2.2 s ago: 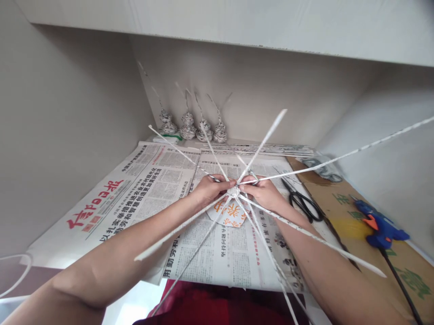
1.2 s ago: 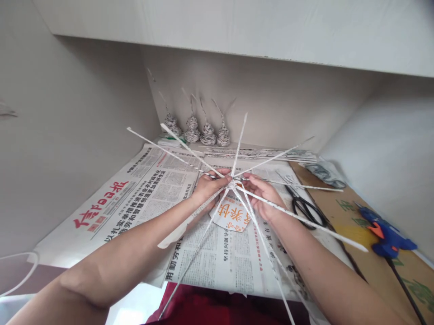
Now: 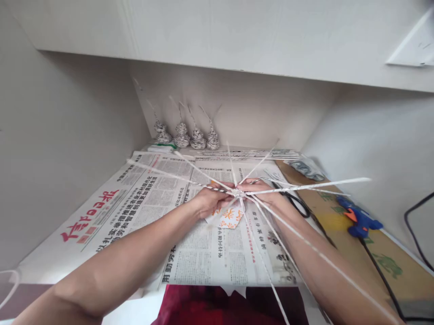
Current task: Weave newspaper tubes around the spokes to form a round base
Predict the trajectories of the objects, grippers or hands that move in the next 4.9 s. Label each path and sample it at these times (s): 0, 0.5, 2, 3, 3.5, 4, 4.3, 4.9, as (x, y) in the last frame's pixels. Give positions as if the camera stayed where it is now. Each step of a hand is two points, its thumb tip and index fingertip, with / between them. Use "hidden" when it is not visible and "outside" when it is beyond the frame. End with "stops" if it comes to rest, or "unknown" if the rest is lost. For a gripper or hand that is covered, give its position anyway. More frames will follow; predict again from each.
woven newspaper-tube base with radiating spokes: (237, 192) (234, 196) (229, 202) (230, 200) (229, 195) (227, 198) stops
left hand: (234, 194)/(234, 188) (228, 189)/(229, 183) (234, 193)/(231, 197) (231, 197)/(230, 192) (230, 191)/(230, 187) (230, 195)/(232, 187) (231, 194)/(231, 187) (228, 187)/(226, 189)
right hand: (238, 186)/(240, 188) (234, 189)/(236, 190) (230, 194)/(233, 195) (236, 183)/(235, 191) (232, 191)/(230, 186) (230, 200)/(227, 193) (229, 186)/(232, 190) (228, 190)/(231, 189)

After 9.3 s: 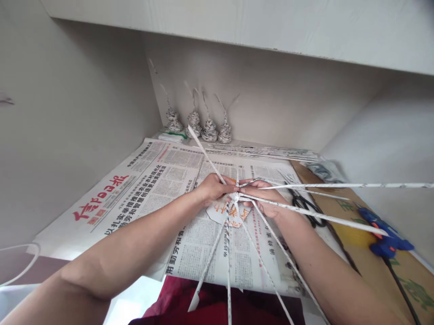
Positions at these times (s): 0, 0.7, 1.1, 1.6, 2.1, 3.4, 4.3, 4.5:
woven newspaper-tube base with radiating spokes: (235, 196) (232, 173) (241, 192) (240, 192) (238, 194) stops
left hand: (242, 189)/(239, 188) (230, 170)/(229, 168) (243, 183)/(240, 183) (240, 182)/(239, 183) (237, 172)/(233, 177) (239, 191)/(235, 189) (237, 189)/(231, 188) (238, 188)/(231, 186)
right hand: (240, 190)/(240, 185) (248, 177)/(240, 177) (244, 180)/(245, 180) (243, 181)/(249, 185) (241, 184)/(244, 187) (238, 195)/(240, 193) (239, 191)/(242, 185) (239, 191)/(241, 185)

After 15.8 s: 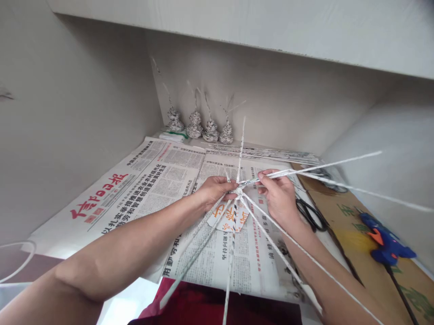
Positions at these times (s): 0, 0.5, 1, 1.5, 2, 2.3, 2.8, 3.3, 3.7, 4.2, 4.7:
right hand: (259, 174)/(264, 173) (247, 180)/(250, 179) (244, 182)/(243, 187) (241, 187)/(240, 189) (243, 186)/(241, 185) (243, 192)/(238, 187) (243, 189)/(238, 187) (246, 183)/(245, 195) (240, 190)/(241, 192) (240, 189)/(241, 189) (244, 184)/(244, 193)

